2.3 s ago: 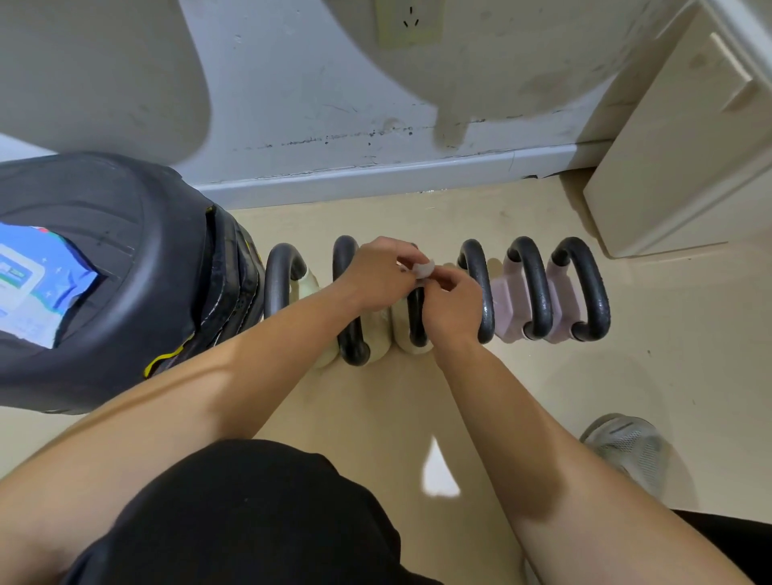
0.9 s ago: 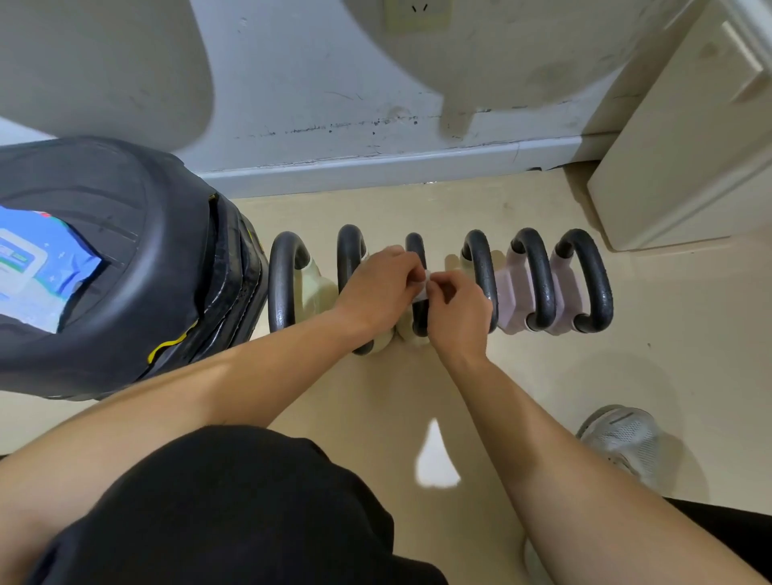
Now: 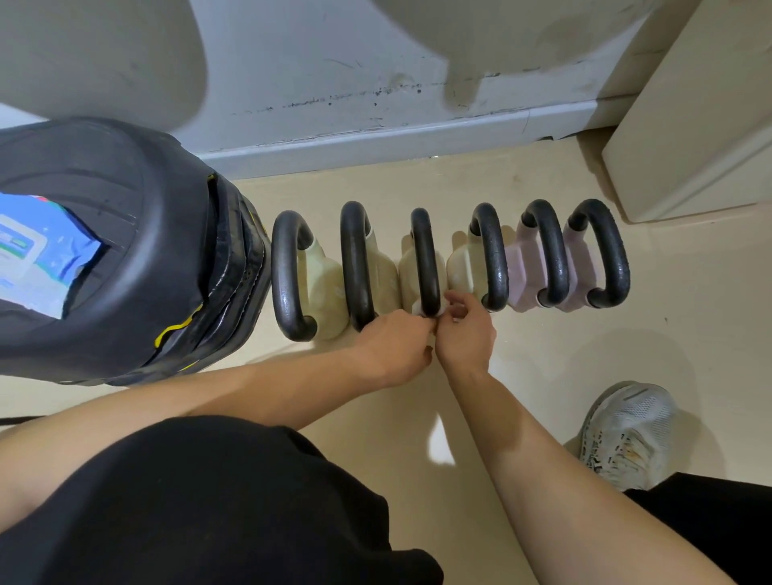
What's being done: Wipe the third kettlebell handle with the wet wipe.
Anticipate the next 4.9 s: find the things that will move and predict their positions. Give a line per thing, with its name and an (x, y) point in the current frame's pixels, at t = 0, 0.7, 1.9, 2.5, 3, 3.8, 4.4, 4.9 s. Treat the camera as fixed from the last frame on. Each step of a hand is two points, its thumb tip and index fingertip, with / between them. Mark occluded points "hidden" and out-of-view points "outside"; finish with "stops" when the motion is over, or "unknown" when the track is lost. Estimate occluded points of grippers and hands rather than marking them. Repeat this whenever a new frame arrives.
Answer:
white wet wipe: (432, 316) (430, 305) (431, 313) (432, 271) (430, 276) (433, 284) (423, 275) (417, 212)
left hand: (428, 346)/(444, 319) (419, 307)/(434, 289) (431, 315)/(435, 308) (433, 305)/(427, 273) (417, 304)/(420, 274) (419, 275)/(423, 275) (415, 251)/(415, 258) (379, 206)/(386, 211)
right hand: (449, 319)/(442, 297) (448, 292)/(442, 282) (447, 316)/(436, 295) (459, 266)/(447, 255) (451, 283)/(442, 260) (456, 266)/(441, 267) (447, 258)/(449, 267) (449, 202)/(443, 206)

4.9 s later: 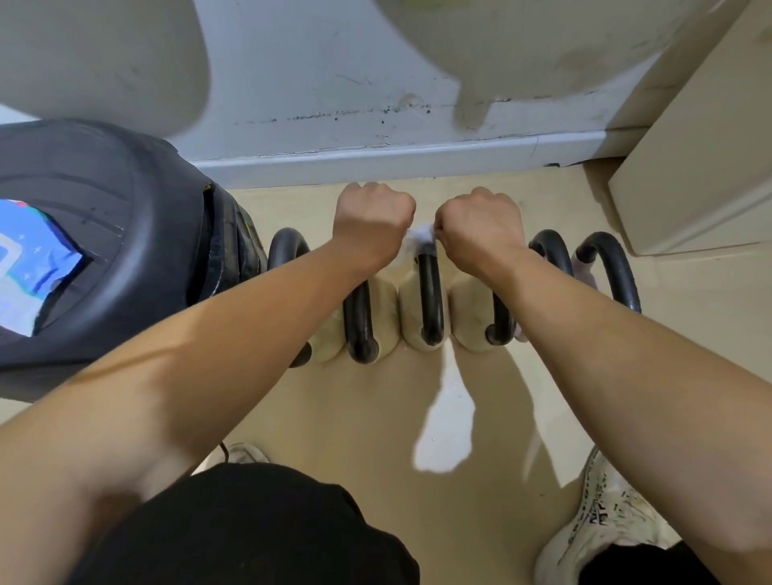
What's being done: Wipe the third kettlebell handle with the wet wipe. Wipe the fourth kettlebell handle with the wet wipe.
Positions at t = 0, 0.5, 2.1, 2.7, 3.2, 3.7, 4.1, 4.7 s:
white wet wipe: (422, 236) (423, 263) (422, 230) (425, 232) (424, 225) (418, 232) (434, 297) (451, 307)
left hand: (383, 228)/(390, 234) (409, 267)/(409, 264) (411, 232)/(414, 224) (418, 238)/(417, 237) (429, 230)/(425, 229) (408, 218)/(416, 220) (435, 295)/(431, 299) (394, 295)/(386, 298)
right hand: (456, 228)/(449, 231) (458, 267)/(453, 273) (434, 247)/(428, 228) (437, 244)/(430, 242) (429, 228)/(425, 229) (414, 237)/(420, 236) (440, 298)/(431, 291) (493, 296)/(484, 287)

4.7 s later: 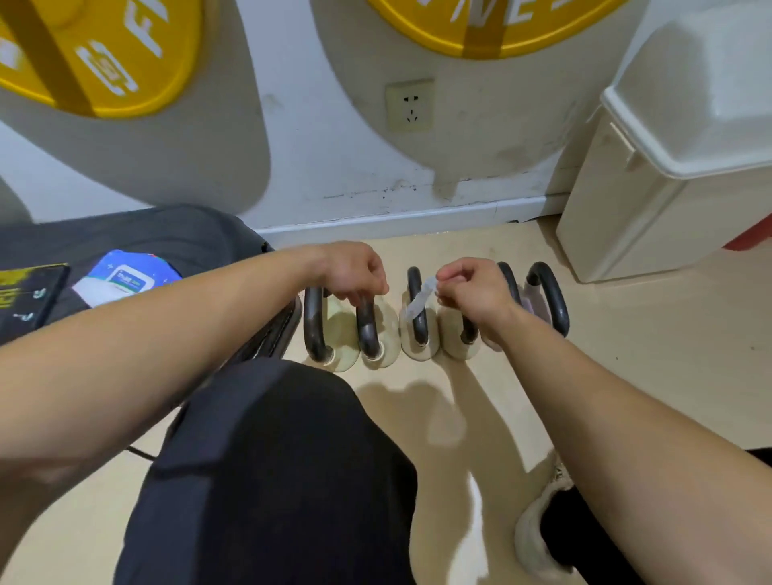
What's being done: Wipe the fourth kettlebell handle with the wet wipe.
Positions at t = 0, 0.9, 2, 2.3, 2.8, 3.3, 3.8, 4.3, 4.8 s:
white wet wipe: (421, 298) (478, 262) (466, 291) (467, 291) (468, 292) (466, 293) (469, 291) (467, 306) (469, 309)
left hand: (385, 289)/(382, 293) (467, 262)/(456, 261) (454, 303)/(456, 298) (449, 293)/(453, 298) (453, 293)/(452, 299) (473, 313)/(474, 299) (463, 291)/(463, 288) (470, 302)/(464, 299) (470, 305)/(465, 307)
right hand: (447, 291)/(439, 283) (516, 260)/(509, 248) (472, 292)/(456, 296) (484, 305)/(474, 307) (482, 305)/(483, 317) (471, 313)/(464, 303) (472, 296)/(469, 286) (471, 303)/(472, 307) (475, 307)/(476, 313)

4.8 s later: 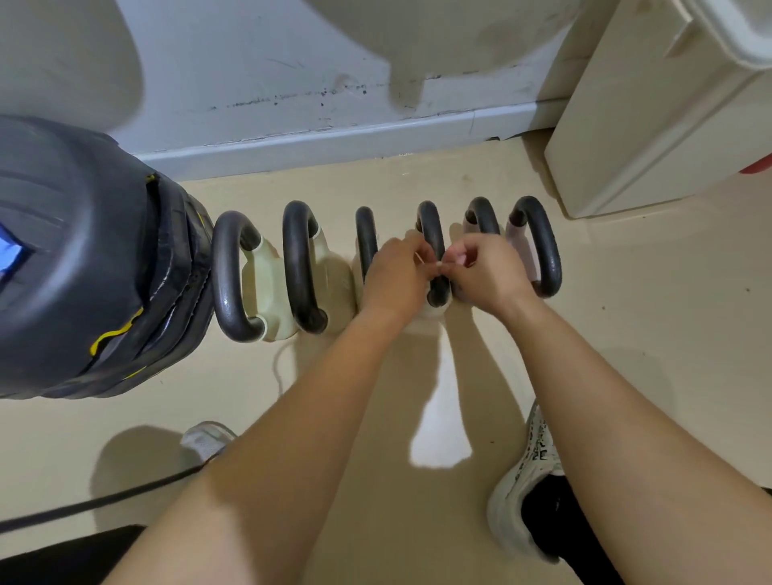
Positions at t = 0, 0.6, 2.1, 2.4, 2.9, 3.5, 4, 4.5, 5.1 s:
white wet wipe: (438, 267) (440, 313) (441, 302) (441, 278) (440, 275) (442, 297) (437, 254) (427, 195) (423, 198)
left hand: (439, 261)/(432, 265) (436, 312)/(435, 311) (427, 287)/(430, 283) (429, 259)/(432, 254) (431, 250)/(436, 243) (437, 300)/(439, 289) (420, 250)/(435, 251) (414, 193)/(431, 197) (415, 212)/(417, 205)
right hand: (445, 263)/(447, 271) (442, 315)/(442, 310) (441, 304)/(452, 293) (447, 274)/(448, 269) (462, 254)/(446, 253) (447, 301)/(451, 288) (457, 256)/(444, 254) (428, 190)/(434, 202) (439, 210)/(434, 211)

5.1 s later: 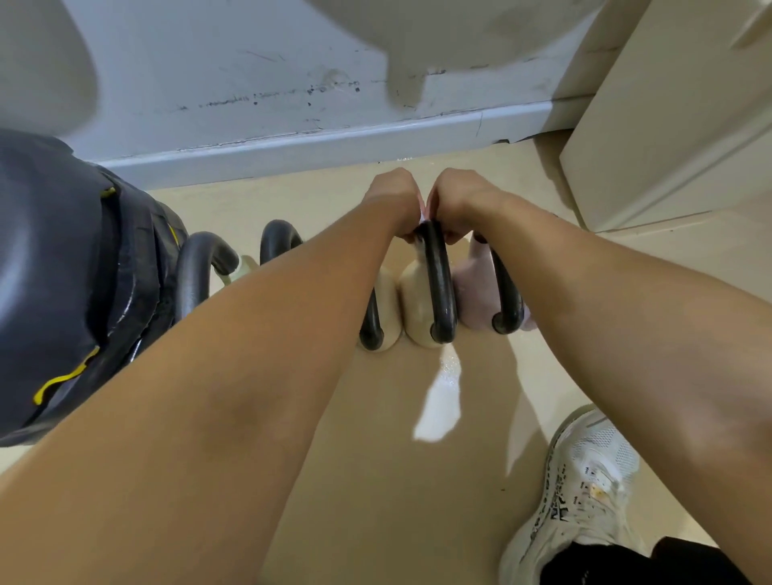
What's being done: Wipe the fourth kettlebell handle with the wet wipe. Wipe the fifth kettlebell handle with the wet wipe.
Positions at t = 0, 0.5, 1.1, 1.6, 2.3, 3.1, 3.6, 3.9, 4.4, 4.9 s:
white wet wipe: (425, 213) (421, 212) (449, 308) (482, 306) (532, 303) (509, 272) (503, 272) (518, 277) (504, 289) (528, 283)
left hand: (416, 230)/(418, 221) (418, 221)/(421, 215) (443, 299)/(445, 297) (495, 376)/(495, 369) (487, 254)/(517, 242) (488, 275)/(484, 285) (499, 283)/(490, 274) (489, 271)/(490, 262) (499, 247)/(492, 250) (511, 245)/(523, 247)
right hand: (444, 228)/(438, 229) (447, 218)/(434, 218) (460, 311)/(448, 314) (474, 386)/(451, 363) (580, 277)/(558, 272) (510, 241)/(490, 259) (496, 280)/(499, 256) (523, 280)/(517, 269) (528, 281)/(519, 277) (546, 283)/(536, 284)

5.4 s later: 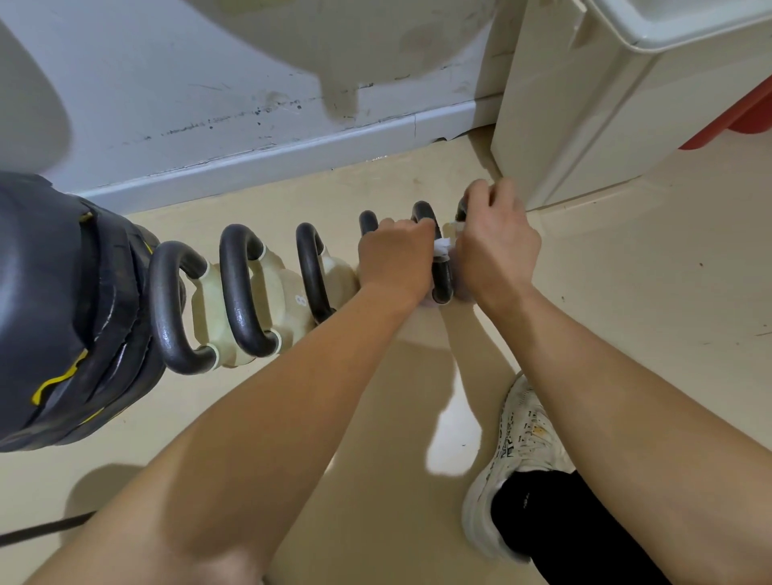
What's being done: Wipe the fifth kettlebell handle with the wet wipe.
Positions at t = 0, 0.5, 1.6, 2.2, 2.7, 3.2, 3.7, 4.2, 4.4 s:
white wet wipe: (443, 248) (433, 245) (423, 210) (449, 282) (443, 304) (446, 284) (430, 207) (421, 199) (418, 196)
left hand: (407, 241)/(417, 236) (421, 254)/(423, 264) (420, 219)/(436, 232) (429, 265)/(437, 278) (431, 302)/(435, 292) (432, 291)/(441, 274) (418, 213)/(433, 217) (389, 172)/(423, 216) (388, 167)/(425, 204)
right hand: (480, 235)/(477, 214) (427, 251)/(431, 257) (426, 223)/(425, 238) (468, 308)/(453, 282) (459, 315)/(439, 298) (463, 295)/(454, 272) (428, 237)/(411, 239) (447, 165)/(434, 206) (443, 166)/(433, 204)

